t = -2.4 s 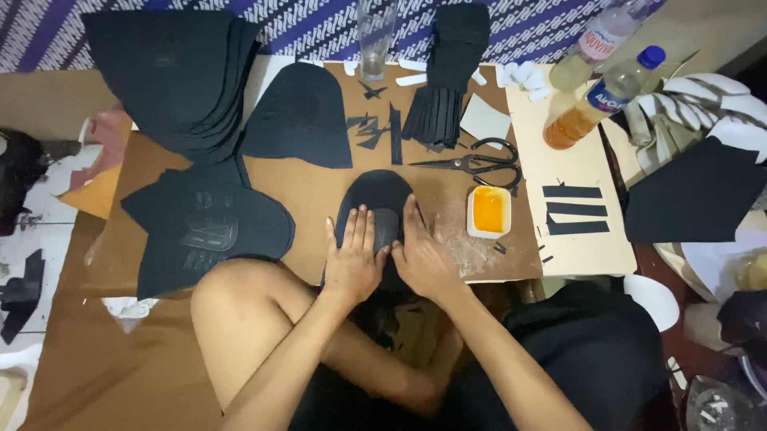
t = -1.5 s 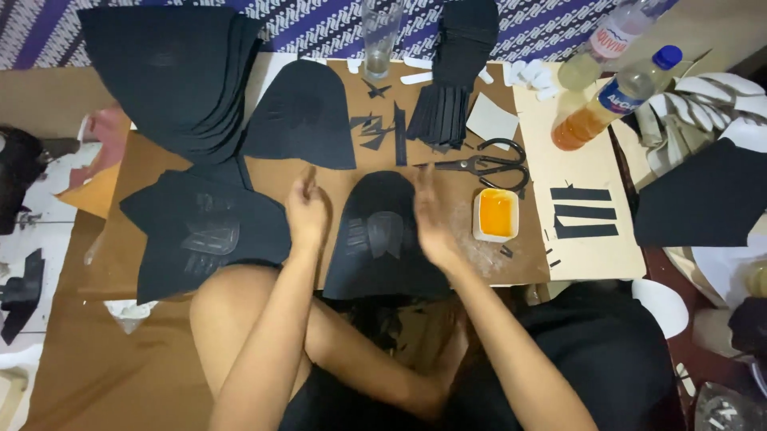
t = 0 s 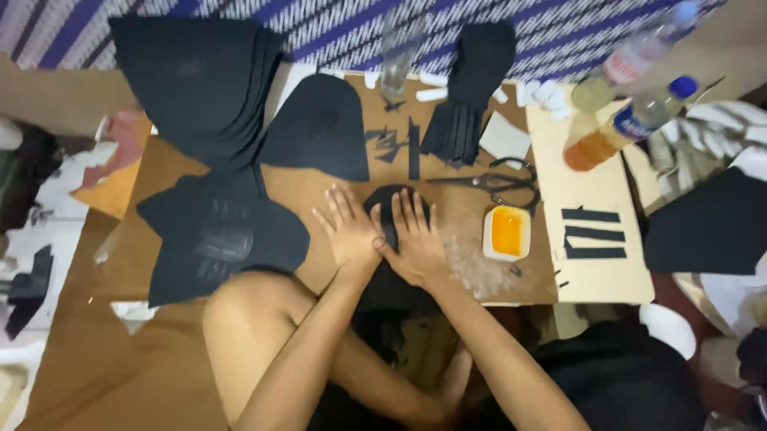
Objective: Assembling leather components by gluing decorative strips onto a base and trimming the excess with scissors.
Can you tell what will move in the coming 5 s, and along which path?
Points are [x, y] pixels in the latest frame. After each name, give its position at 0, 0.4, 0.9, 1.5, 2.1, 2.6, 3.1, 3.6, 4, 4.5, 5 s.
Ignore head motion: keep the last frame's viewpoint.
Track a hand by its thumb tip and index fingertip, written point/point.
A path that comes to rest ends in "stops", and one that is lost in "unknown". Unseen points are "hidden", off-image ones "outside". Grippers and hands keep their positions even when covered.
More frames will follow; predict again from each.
black rounded leather panel with glued trim: [393, 249] [400, 247] [416, 246] [425, 233] stops
left hand: [378, 201]/[346, 182] [379, 239]/[348, 220] [401, 231]/[397, 207] [399, 219]/[396, 224] [398, 227]/[390, 227] [401, 255]/[396, 213] [395, 231]/[386, 226] [395, 229]/[384, 229] [394, 228]/[384, 228] [394, 225]/[385, 229] [392, 216]/[383, 231]
right hand: [377, 235]/[398, 190] [408, 260]/[432, 218] [440, 236]/[454, 218] [450, 228]/[454, 224] [443, 243]/[450, 230] [438, 250]/[449, 228] [440, 246]/[449, 225] [444, 228]/[448, 219] [440, 245]/[449, 226] [451, 234]/[462, 218] [449, 222]/[456, 213]

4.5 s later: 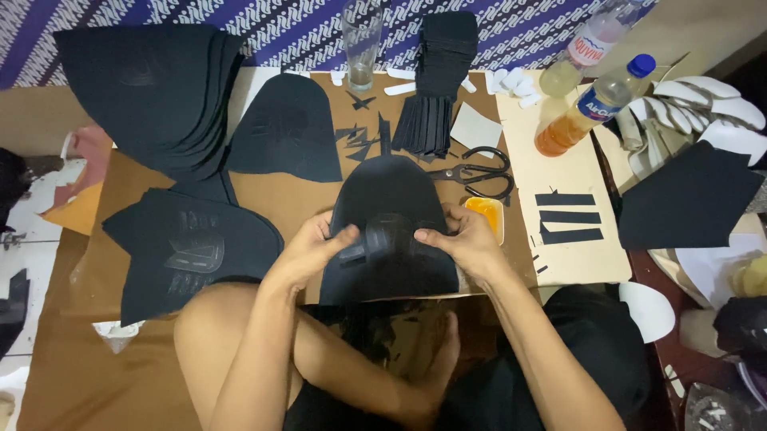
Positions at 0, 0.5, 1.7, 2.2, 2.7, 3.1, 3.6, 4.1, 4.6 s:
black rounded leather panel with glued trim: [388, 232] [386, 232] [378, 236] [398, 258] [408, 293] [362, 210] [295, 150] [281, 127] [285, 133]
left hand: [361, 227]/[352, 232] [359, 218]/[351, 233] [369, 255]/[347, 194] [365, 236]/[366, 233] [387, 281]/[382, 251] [244, 208]/[315, 199] [305, 148]/[306, 141] [288, 140]/[277, 154] [332, 203]/[337, 195]
right hand: [417, 233]/[427, 215] [413, 220]/[422, 211] [408, 254]/[416, 227] [419, 264]/[423, 245] [433, 247]/[435, 237] [404, 228]/[416, 199] [386, 218]/[414, 184] [403, 245]/[412, 211] [403, 265]/[400, 254]

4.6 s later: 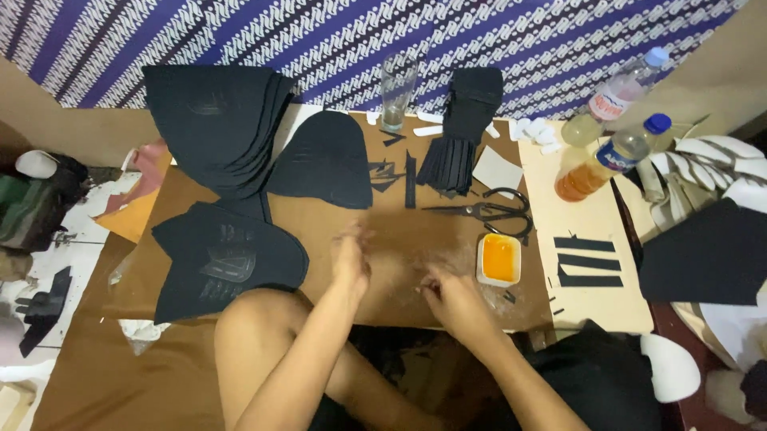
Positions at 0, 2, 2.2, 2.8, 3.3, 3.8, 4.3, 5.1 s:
narrow black leather strip: [584, 244] [584, 244] [584, 244] [584, 244] [584, 244] [584, 244] [584, 244] [549, 233]
right hand: [421, 291]/[419, 280] [414, 310]/[417, 292] [416, 310]/[416, 291] [428, 312]/[428, 290] [438, 319]/[439, 310] [528, 271]/[519, 251] [588, 227]/[579, 214] [550, 228]/[537, 225]

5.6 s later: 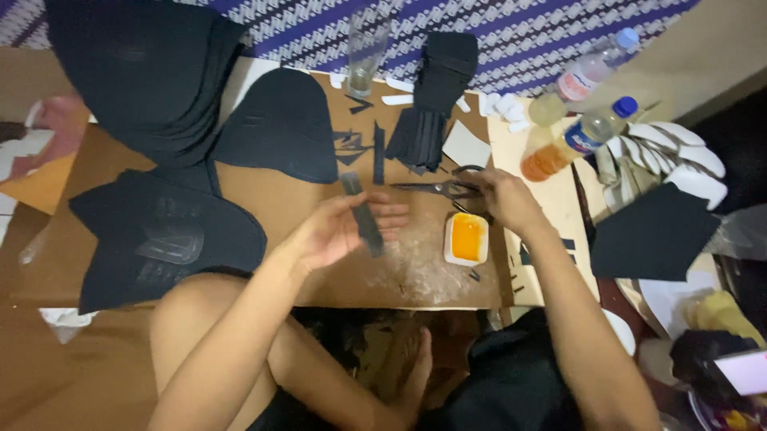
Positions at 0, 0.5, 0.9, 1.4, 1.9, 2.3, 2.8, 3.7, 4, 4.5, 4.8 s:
narrow black leather strip: [362, 214] [360, 218] [353, 210] [408, 210] [411, 204] [399, 144] [394, 171] [395, 179] stops
large black scissors: [455, 189] [459, 179] [502, 143] [464, 209] [465, 207] [435, 278] [403, 291] [397, 291] stops
left hand: [366, 193]/[390, 198] [357, 198]/[395, 194] [360, 193]/[374, 186] [417, 185]/[411, 194] [408, 239]/[411, 214] [393, 190]/[401, 153] [390, 209]/[397, 174] [392, 215]/[398, 181] stops
right hand: [477, 194]/[463, 178] [486, 189]/[482, 168] [506, 159]/[521, 145] [415, 235]/[443, 227] [414, 233]/[443, 228] [423, 287]/[413, 305] [393, 299]/[386, 309] [386, 294]/[383, 308] stops

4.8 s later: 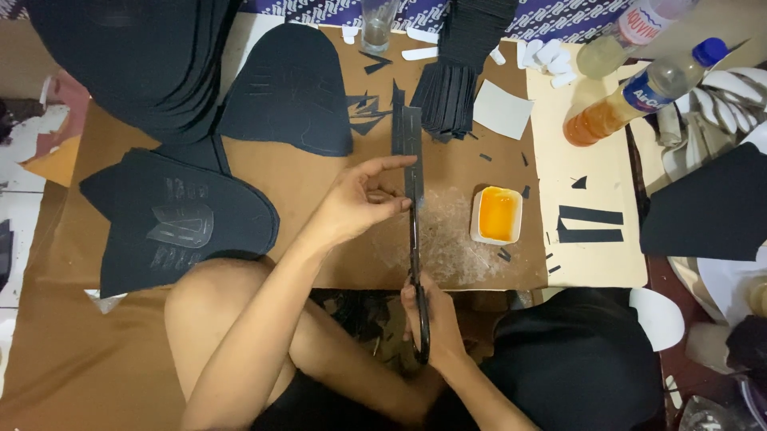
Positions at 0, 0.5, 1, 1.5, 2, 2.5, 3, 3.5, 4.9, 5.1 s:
left hand: [408, 203]/[416, 161] [408, 202]/[416, 161] [407, 204]/[417, 162] [408, 204]/[417, 162] [410, 203]/[419, 162] [409, 199]/[418, 159] [409, 200]/[417, 159] [408, 202]/[416, 159] [410, 205]/[411, 142] [409, 202]/[411, 142]

